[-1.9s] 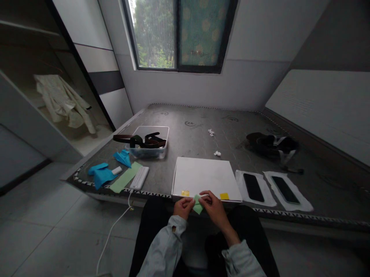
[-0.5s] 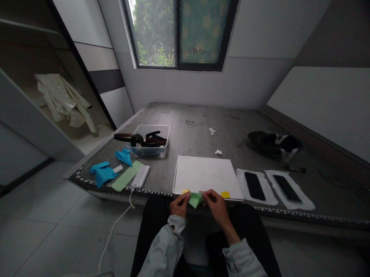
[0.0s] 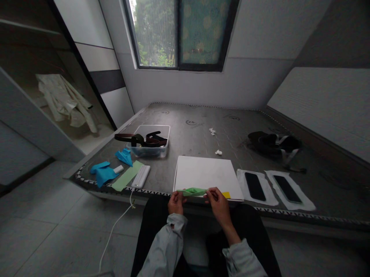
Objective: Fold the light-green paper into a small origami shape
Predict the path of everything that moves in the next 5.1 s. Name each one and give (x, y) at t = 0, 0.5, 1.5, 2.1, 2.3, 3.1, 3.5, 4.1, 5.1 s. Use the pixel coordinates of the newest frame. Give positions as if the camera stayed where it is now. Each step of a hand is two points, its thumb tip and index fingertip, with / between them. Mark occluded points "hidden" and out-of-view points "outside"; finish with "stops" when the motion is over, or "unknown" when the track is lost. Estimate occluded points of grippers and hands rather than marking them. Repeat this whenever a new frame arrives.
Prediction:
light-green origami paper: (195, 192) (197, 194) (195, 196) (195, 196) (194, 196) (193, 199) (193, 198) (195, 200) (199, 197)
left hand: (182, 190)/(181, 192) (187, 193)/(187, 193) (188, 194)/(186, 196) (188, 195)/(185, 195) (188, 195)/(186, 195) (186, 194)/(184, 195) (188, 195)/(185, 194) (196, 200)/(194, 199) (188, 193)/(189, 196)
right hand: (207, 190)/(208, 193) (204, 197)/(201, 196) (203, 198)/(198, 195) (199, 200)/(195, 195) (199, 199)/(195, 198) (199, 202)/(195, 198) (198, 200)/(194, 197) (198, 202)/(194, 199) (209, 191)/(208, 200)

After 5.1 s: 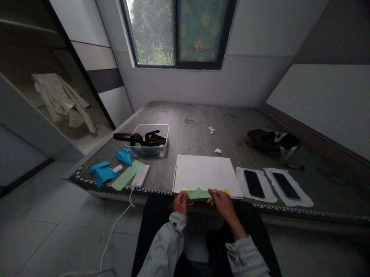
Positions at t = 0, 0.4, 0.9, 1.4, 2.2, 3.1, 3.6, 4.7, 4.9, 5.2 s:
light-green origami paper: (199, 195) (198, 192) (202, 188) (222, 168) (220, 167) (192, 191) (189, 194) (193, 197) (190, 195) (191, 195)
left hand: (187, 191)/(188, 194) (186, 191)/(189, 191) (183, 190)/(187, 185) (188, 193)/(190, 194) (189, 194)/(193, 198) (191, 198)/(194, 198) (187, 194)/(188, 196) (190, 196)/(183, 188) (189, 195)/(181, 188) (193, 197)/(184, 188)
right hand: (208, 189)/(207, 198) (209, 189)/(206, 190) (213, 188)/(212, 188) (230, 169)/(231, 173) (225, 171)/(224, 169) (195, 196)/(195, 200) (192, 198)/(192, 202) (209, 189)/(208, 191) (203, 191)/(207, 185) (197, 195)/(196, 193)

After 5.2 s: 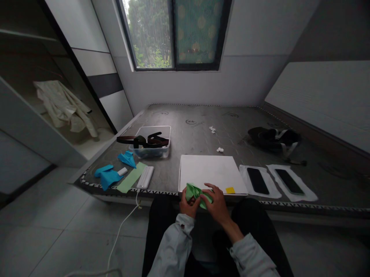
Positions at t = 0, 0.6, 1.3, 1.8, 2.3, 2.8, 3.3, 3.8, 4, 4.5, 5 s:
light-green origami paper: (197, 194) (198, 196) (199, 196) (200, 195) (206, 196) (212, 195) (213, 196) (206, 196) (207, 199) (211, 198) (208, 192)
left hand: (199, 196)/(189, 188) (195, 193)/(185, 185) (195, 194)/(183, 187) (195, 196)/(194, 192) (196, 196)/(195, 199) (184, 193)/(186, 196) unknown
right hand: (203, 194)/(202, 192) (205, 195)/(204, 191) (204, 193)/(205, 197) (204, 191)/(204, 194) (221, 184)/(217, 187) (239, 181)/(236, 183) (239, 181)/(236, 182) (220, 185)/(220, 186) (219, 185)/(219, 192) (224, 182)/(223, 191) (225, 190)/(222, 189)

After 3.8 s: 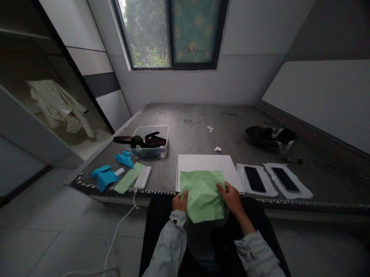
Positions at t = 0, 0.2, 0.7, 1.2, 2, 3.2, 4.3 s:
light-green origami paper: (203, 195) (205, 197) (208, 197) (205, 191) (201, 191) (197, 193) (209, 207)
left hand: (188, 191)/(188, 193) (187, 190)/(188, 193) (188, 190)/(189, 198) (186, 191)/(185, 193) (182, 192)/(184, 190) (187, 189)/(186, 192) (201, 213)/(203, 212)
right hand: (217, 184)/(217, 184) (217, 183)/(216, 190) (221, 181)/(220, 190) (222, 188)/(220, 188) (234, 177)/(214, 176) (207, 193)/(207, 193) (216, 187)/(203, 192)

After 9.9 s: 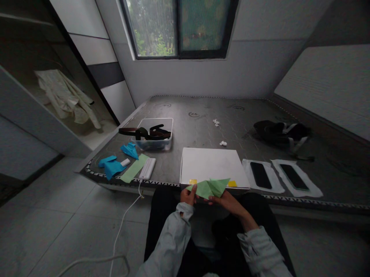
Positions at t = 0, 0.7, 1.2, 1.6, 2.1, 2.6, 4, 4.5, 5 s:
light-green origami paper: (210, 189) (208, 182) (208, 183) (205, 183) (205, 191) (206, 194) (198, 185) stops
left hand: (197, 184)/(198, 194) (199, 188)/(185, 174) (199, 187)/(190, 176) (200, 188)/(193, 181) (201, 190)/(200, 185) (202, 189)/(200, 189) (201, 189)/(199, 189) (200, 188)/(198, 188) (201, 188)/(199, 185)
right hand: (208, 197)/(205, 191) (213, 184)/(212, 188) (210, 190)/(208, 193) (209, 189)/(207, 188) (211, 189)/(208, 190) (211, 187)/(213, 193) (202, 195)/(200, 184) stops

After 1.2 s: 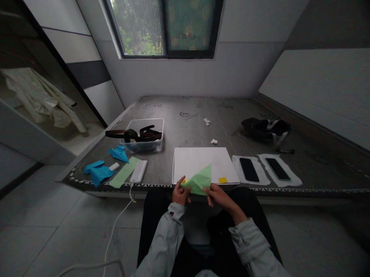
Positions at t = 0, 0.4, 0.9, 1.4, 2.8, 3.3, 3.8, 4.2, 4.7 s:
light-green origami paper: (200, 182) (197, 182) (197, 189) (198, 192) (190, 184) (191, 183) (191, 182) (191, 178) (190, 185)
left hand: (191, 186)/(182, 176) (192, 187)/(185, 181) (194, 189)/(192, 184) (194, 188)/(192, 188) (193, 188)/(191, 188) (192, 187)/(190, 187) (193, 187)/(191, 184) (193, 187)/(191, 184) (190, 189)/(189, 187)
right hand: (201, 188)/(200, 191) (201, 187)/(199, 187) (202, 187)/(200, 188) (203, 185)/(204, 191) (194, 194)/(192, 183) (194, 193)/(192, 183) (196, 192)/(192, 183) stops

